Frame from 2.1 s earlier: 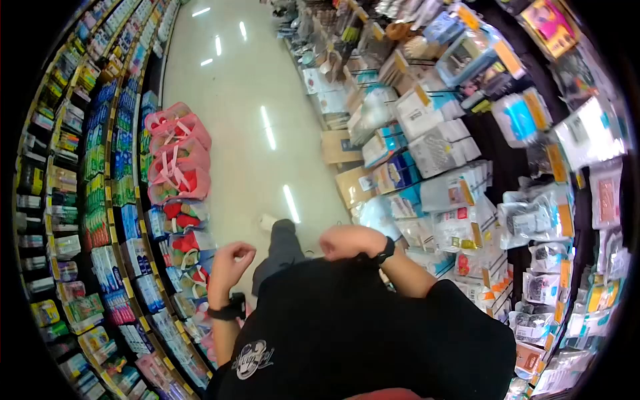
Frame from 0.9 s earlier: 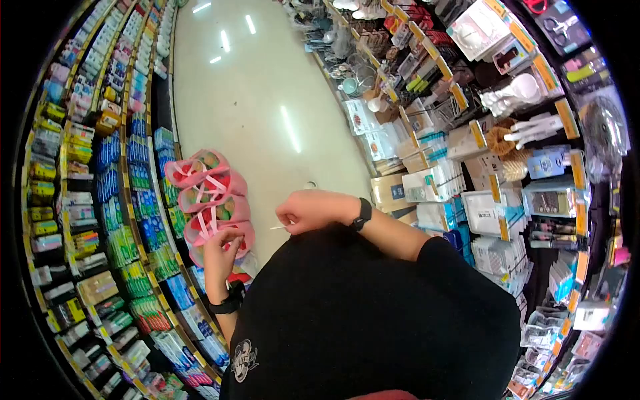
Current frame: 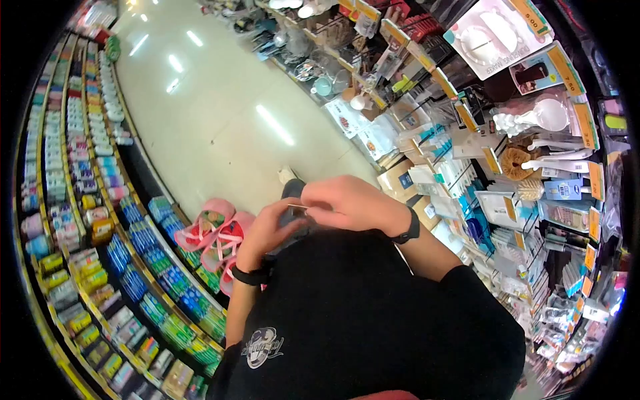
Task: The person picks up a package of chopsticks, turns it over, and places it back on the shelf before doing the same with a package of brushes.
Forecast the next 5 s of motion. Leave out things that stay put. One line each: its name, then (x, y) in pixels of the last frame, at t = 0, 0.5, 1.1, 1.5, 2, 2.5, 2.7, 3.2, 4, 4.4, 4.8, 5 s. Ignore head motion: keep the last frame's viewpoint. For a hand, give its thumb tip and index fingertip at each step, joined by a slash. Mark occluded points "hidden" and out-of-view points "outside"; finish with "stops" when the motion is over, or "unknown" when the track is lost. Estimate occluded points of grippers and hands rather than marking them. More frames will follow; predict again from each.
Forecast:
small red carded utensil package: (298, 207) (290, 100) (338, 66) (365, 48) (388, 45) (391, 47) (403, 51) hidden hidden hidden hidden hidden
yellow price tag holder: hidden (408, 41) (408, 41) (393, 32) (393, 38) (398, 39) (398, 39) hidden hidden hidden hidden hidden
left hand: (304, 223)/(305, 202) (278, 111)/(282, 105) (324, 66)/(322, 66) (358, 47)/(357, 48) (373, 44)/(376, 46) (385, 44)/(381, 51) (383, 53)/(382, 54) (363, 75)/(363, 75) (372, 187)/(372, 183) (404, 243)/(401, 240) (425, 285)/(420, 284) (424, 304)/(422, 302)
right hand: (315, 212)/(318, 205) (369, 69)/(372, 57) (402, 48)/(402, 41) (400, 47)/(394, 45) (399, 48)/(393, 45) (357, 94)/(353, 96) (338, 141)/(334, 144) (318, 212)/(315, 212) (284, 241)/(274, 240) (327, 301)/(324, 295) (341, 326)/(338, 322) (335, 322)/(334, 319)

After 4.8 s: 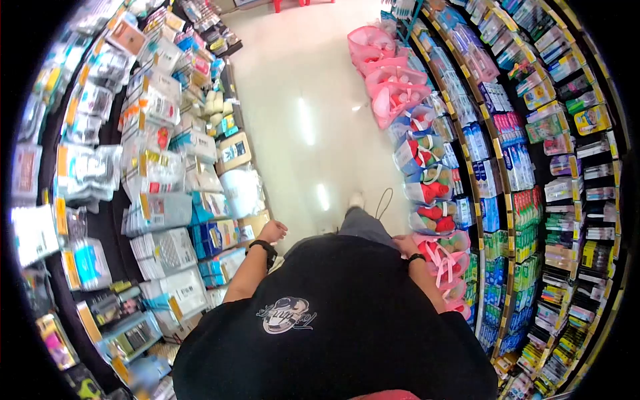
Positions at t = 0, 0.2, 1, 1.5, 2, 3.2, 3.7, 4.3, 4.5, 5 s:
left hand: (282, 230)/(286, 231) (289, 209)/(291, 211) (305, 157)/(303, 163) (258, 71)/(260, 76) (265, 58)/(265, 62) (253, 17)/(252, 21) outside (233, 2)/(232, 5) outside outside
right hand: (392, 238)/(391, 242) (395, 234)/(394, 237) (386, 103)/(393, 110) (350, 49)/(354, 54) (354, 39)/(357, 43) outside outside outside outside outside

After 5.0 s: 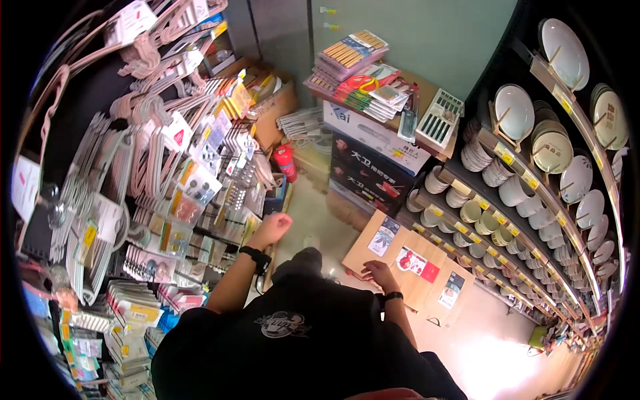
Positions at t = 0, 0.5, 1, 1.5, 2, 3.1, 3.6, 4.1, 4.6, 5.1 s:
pack of bamboo chopsticks with blue and white label: (352, 51) (352, 51) (357, 55) (356, 64) (376, 86) (346, 306) (336, 381) outside outside outside
left hand: (290, 224)/(290, 223) (331, 121)/(325, 97) (348, 62)/(339, 44) (339, 65)/(335, 45) (335, 88)/(333, 69) (396, 265)/(412, 263) (399, 387)/(410, 390) outside outside outside
right hand: (368, 263)/(364, 264) (374, 246)/(370, 249) (369, 241)/(365, 241) (365, 139)/(362, 135) (351, 85)/(355, 83) (402, 284)/(413, 275) (391, 398)/(401, 395) outside outside outside

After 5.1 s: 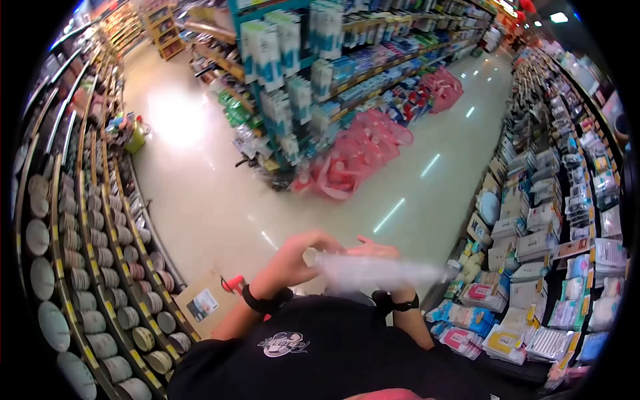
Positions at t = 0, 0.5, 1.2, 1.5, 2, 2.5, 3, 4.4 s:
pack of bamboo chopsticks with blue and white label: (375, 271) (467, 164) (506, 176) (507, 151) (521, 144) (538, 142) (525, 107) (519, 76)
left hand: (337, 262)/(339, 247) (445, 210)/(450, 195) (488, 165)/(491, 161) (497, 135)/(504, 132) (513, 130)/(515, 129) (529, 128)/(531, 126) (520, 110)/(519, 108) (515, 78)/(515, 77)
right hand: (360, 267)/(354, 254) (462, 214)/(460, 205) (500, 182)/(497, 178) (508, 152)/(505, 149) (521, 137)/(520, 133) (535, 134)/(534, 130) (526, 115)/(524, 113) (520, 82)/(519, 83)

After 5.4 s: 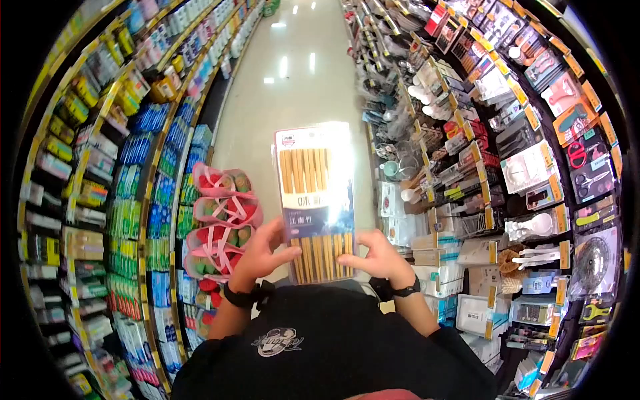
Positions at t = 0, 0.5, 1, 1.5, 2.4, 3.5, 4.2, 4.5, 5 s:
pack of bamboo chopsticks with blue and white label: (317, 204) (335, 119) (350, 57) (376, 50) (364, 26) (417, 38) (409, 32) (408, 30) (399, 26)
left hand: (300, 248)/(304, 216) (319, 144)/(325, 127) (345, 68)/(342, 61) (371, 58)/(370, 54) (353, 26)/(355, 26) (410, 25)/(411, 26) (413, 26)/(416, 28) (413, 24)/(417, 28) (403, 18)/(410, 20)
right hand: (340, 256)/(337, 244) (356, 155)/(350, 148) (371, 79)/(370, 85) (389, 58)/(384, 59) (370, 27)/(369, 30) (417, 45)/(416, 44) (404, 36)/(405, 37) (401, 33)/(402, 35) (387, 29)/(390, 32)

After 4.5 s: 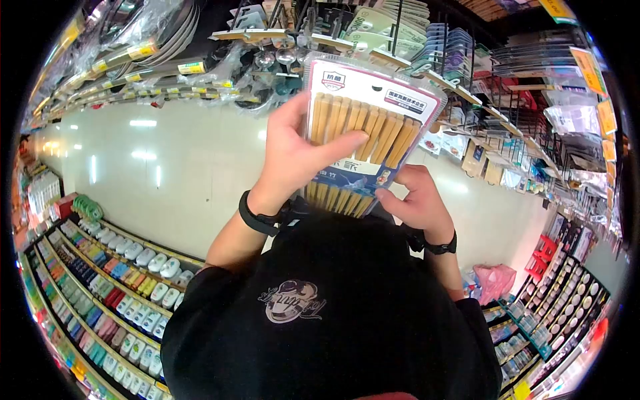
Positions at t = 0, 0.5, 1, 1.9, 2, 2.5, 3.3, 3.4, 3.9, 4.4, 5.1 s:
pack of bamboo chopsticks with blue and white label: (358, 152) (399, 246) (412, 326) (431, 230) (432, 212) (446, 112) (478, 19) (477, 18) (471, 8) outside outside
left hand: (360, 137)/(348, 99) (410, 251)/(387, 189) (402, 322)/(410, 305) (406, 224)/(411, 209) (404, 208)/(411, 190) (404, 103)/(407, 74) (443, 12)/outside (441, 9)/outside (437, 1)/outside (407, 18)/(401, 0) (293, 163)/(291, 164)
right hand: (378, 193)/(375, 180) (397, 263)/(400, 253) (414, 323)/(416, 315) (434, 242)/(433, 233) (439, 228)/(439, 217) (458, 150)/(466, 124) (491, 63)/(488, 40) (488, 62)/(486, 39) (483, 62)/(480, 39) (490, 51)/(501, 27) (396, 169)/(401, 174)

